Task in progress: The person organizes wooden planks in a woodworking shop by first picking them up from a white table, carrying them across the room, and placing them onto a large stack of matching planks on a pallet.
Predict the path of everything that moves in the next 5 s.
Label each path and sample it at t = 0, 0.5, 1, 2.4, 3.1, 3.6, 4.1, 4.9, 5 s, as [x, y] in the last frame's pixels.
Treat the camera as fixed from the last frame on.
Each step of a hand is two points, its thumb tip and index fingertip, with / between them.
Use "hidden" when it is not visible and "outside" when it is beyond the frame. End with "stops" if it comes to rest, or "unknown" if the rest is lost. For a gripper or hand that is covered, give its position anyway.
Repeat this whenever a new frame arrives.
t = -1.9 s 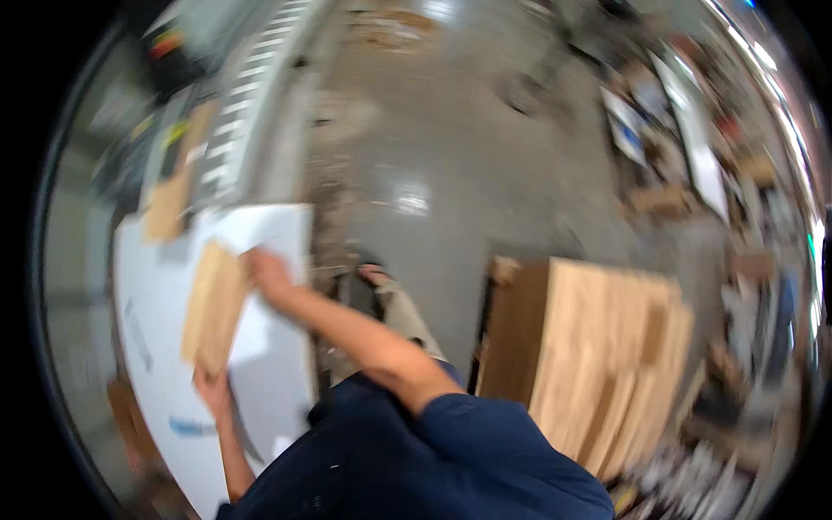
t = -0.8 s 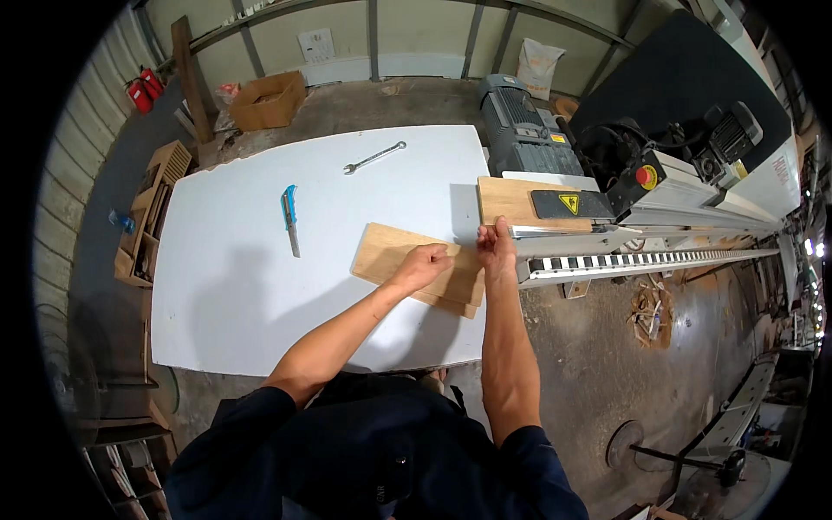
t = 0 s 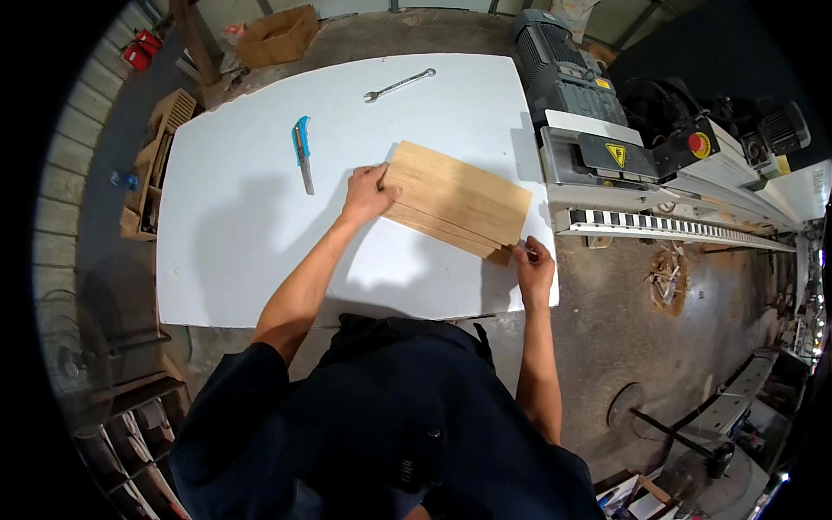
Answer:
stack of wooden planks: [449, 226] [453, 217] [460, 216] [457, 214] [468, 232] [457, 218] stops
light wooden plank: [458, 194] [460, 197] [463, 201] [457, 203] [462, 227] hidden hidden hidden hidden
light wooden plank: hidden hidden hidden [575, 153] [491, 191] [462, 196] stops
left hand: [399, 194]/[387, 168] [395, 222]/[384, 173] [397, 226]/[391, 179] [395, 228]/[381, 199] [429, 195]/[428, 181] [397, 182]/[396, 174] [401, 189]/[404, 187] stops
right hand: [518, 249]/[528, 239] [495, 263]/[516, 241] [505, 259]/[522, 250] [522, 230]/[533, 230] [469, 233]/[462, 233] [525, 244]/[528, 239] [527, 243]/[524, 242] stops

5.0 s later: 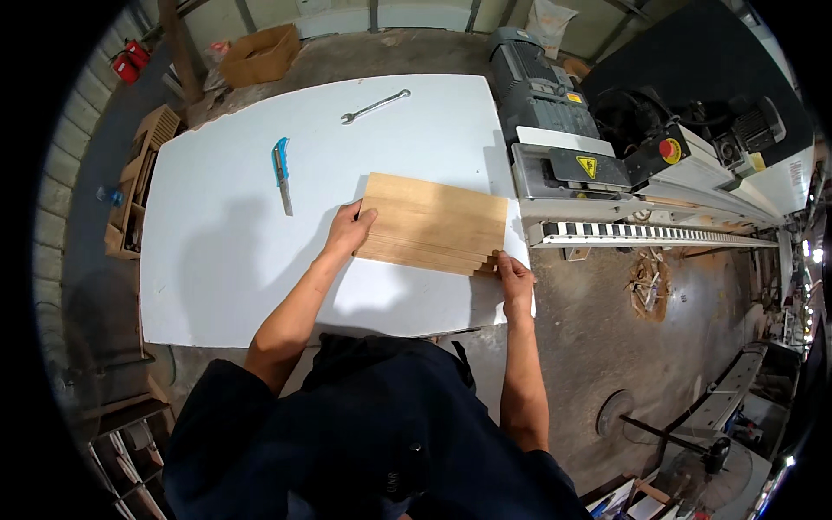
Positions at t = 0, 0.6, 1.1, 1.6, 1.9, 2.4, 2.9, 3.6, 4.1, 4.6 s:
stack of wooden planks: [429, 233] [429, 232] [430, 232] [427, 229] [427, 235] [426, 232] [373, 184] stops
light wooden plank: [433, 213] [431, 214] [434, 217] [429, 215] [402, 211] hidden hidden hidden hidden hidden
light wooden plank: hidden hidden [589, 172] [540, 171] [493, 199] [432, 215] [400, 190] stops
left hand: [374, 212]/[377, 210] [373, 217]/[374, 210] [373, 219]/[374, 210] [372, 217]/[369, 205] [419, 220]/[401, 192] [367, 210]/[368, 185] unknown
right hand: [501, 255]/[495, 257] [498, 254]/[491, 260] [535, 204]/[527, 208] [519, 193]/[519, 196] [470, 225]/[465, 228] [512, 252]/[516, 255] [512, 257]/[516, 254] [515, 289]/[512, 289] [509, 280]/[506, 282] [497, 270]/[496, 268]

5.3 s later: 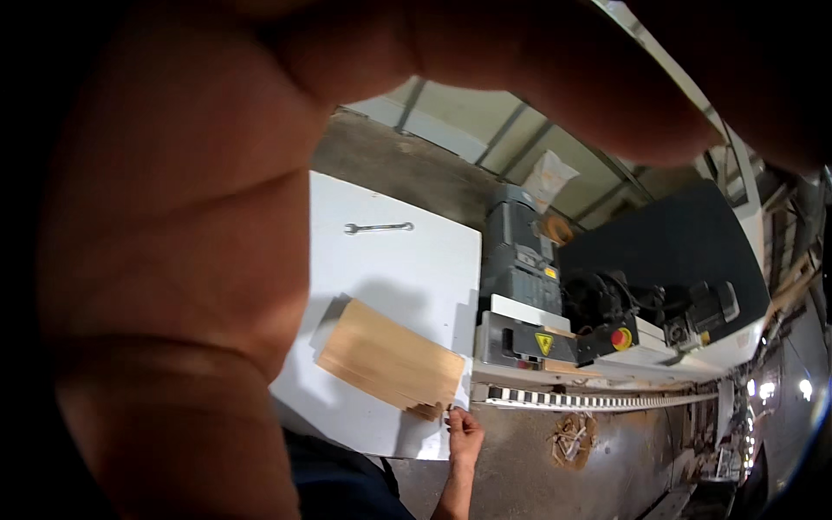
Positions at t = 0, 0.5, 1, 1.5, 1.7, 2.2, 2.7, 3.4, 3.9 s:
stack of wooden planks: [389, 361] [389, 361] [389, 361] [389, 361] [418, 371] [408, 378] [414, 399] [415, 323] [394, 318]
light wooden plank: hidden [592, 362] [546, 363] [494, 377] [443, 362] [427, 373] hidden hidden hidden
left hand: [377, 479]/[277, 253] [354, 405]/[360, 185] [410, 350]/[412, 340] [385, 350]/[388, 346] [344, 347]/[342, 333] [359, 339]/[355, 331] [331, 370]/[324, 325] [340, 364]/[331, 312] [348, 363]/[337, 311]
right hand: [453, 414]/[453, 412] [475, 390]/[474, 389] [484, 346]/[477, 349] [454, 390]/[444, 396] [463, 402]/[465, 414] [439, 378]/[441, 383] [429, 412]/[466, 384] [429, 406]/[457, 382] [438, 398]/[455, 380]

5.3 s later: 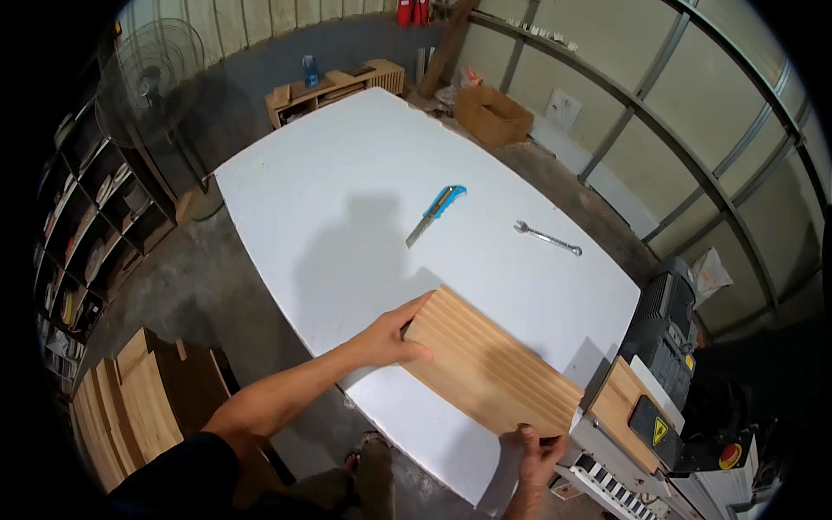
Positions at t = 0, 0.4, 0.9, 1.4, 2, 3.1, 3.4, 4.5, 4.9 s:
stack of wooden planks: [489, 364] [433, 433] [417, 438] [459, 402] [464, 393] [272, 391] [193, 389] [100, 376] [100, 391]
left hand: [432, 359]/[436, 295] [375, 410]/[378, 346] [368, 420]/[373, 362] [394, 389]/[400, 328] [394, 392]/[393, 330] [269, 387]/[260, 354] [211, 384]/[210, 375] [113, 407]/[122, 412] [112, 414]/[124, 423]
right hand: [525, 426]/[551, 410] [484, 478]/[535, 452] [471, 488]/[530, 460] [505, 457]/[545, 431] [512, 455]/[523, 439] [440, 393]/[444, 405] [276, 329]/[295, 320] [109, 347]/[115, 347] [101, 361]/[108, 356]

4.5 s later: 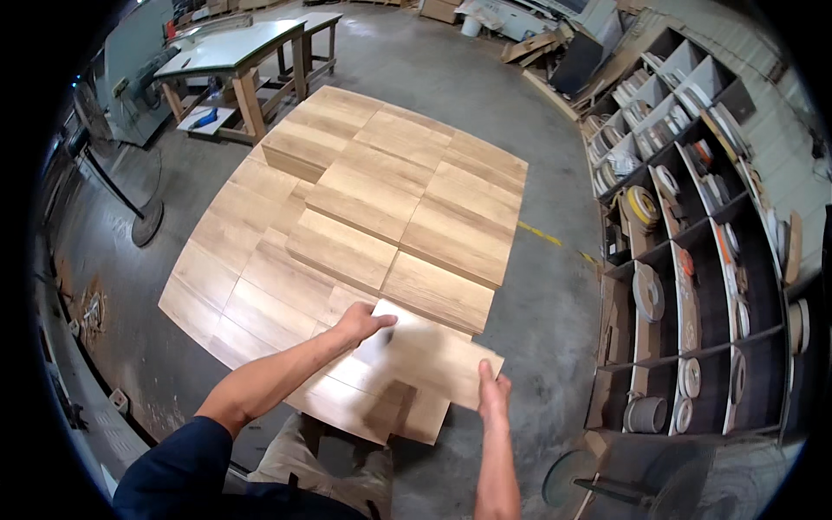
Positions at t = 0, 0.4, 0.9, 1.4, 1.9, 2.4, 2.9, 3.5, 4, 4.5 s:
stack of wooden planks: [429, 355] [448, 294] [439, 287] [435, 287] [435, 286] [403, 262] [403, 262] [427, 277] [432, 281] [436, 286]
small bunch of wooden planks: hidden hidden hidden hidden [463, 297] [403, 307] [339, 272] [354, 260] stops
left hand: [396, 318]/[386, 321] [423, 273]/[404, 281] [411, 296]/[402, 299] [412, 301]/[392, 295] [404, 294]/[393, 284] [330, 295]/[325, 284] [281, 262]/[276, 258] [300, 256]/[293, 250] [304, 241]/[304, 246] [303, 242]/[301, 249]
right hand: [483, 365]/[481, 366] [501, 309]/[502, 320] [508, 300]/[508, 311] [508, 296]/[507, 309] [516, 306]/[512, 309] [460, 313]/[458, 310] [430, 330]/[425, 336] [485, 318]/[472, 315] [506, 315]/[507, 317] [508, 315]/[505, 320]

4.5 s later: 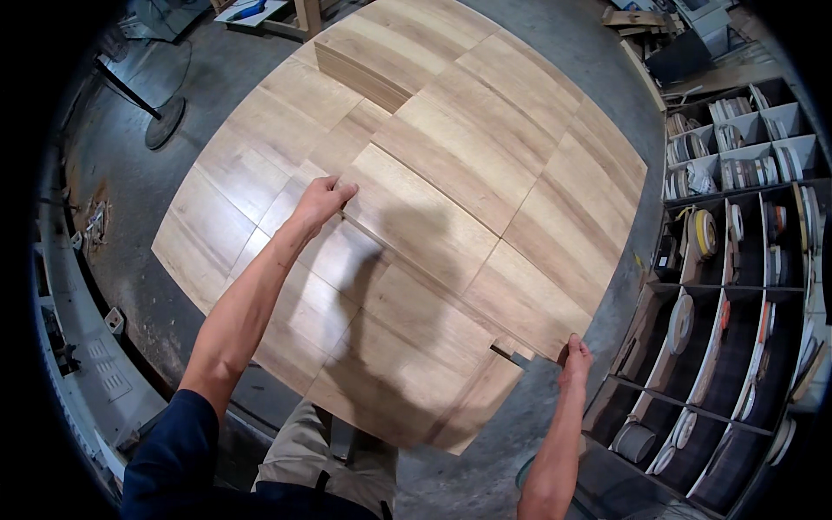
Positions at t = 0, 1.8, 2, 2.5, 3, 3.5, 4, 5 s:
left hand: [355, 189]/[351, 196] [344, 173]/[353, 183] [348, 175]/[355, 183] [354, 176]/[361, 183] [369, 140]/[379, 143] [372, 133]/[381, 143] [348, 146]/[357, 149] [503, 359]/[504, 357]
right hand: [573, 335]/[567, 337] [594, 341]/[572, 328] [589, 340]/[572, 329] [588, 339]/[573, 330] [596, 322]/[580, 315] [595, 321]/[581, 316] [594, 331]/[578, 323] [500, 456]/[487, 443]

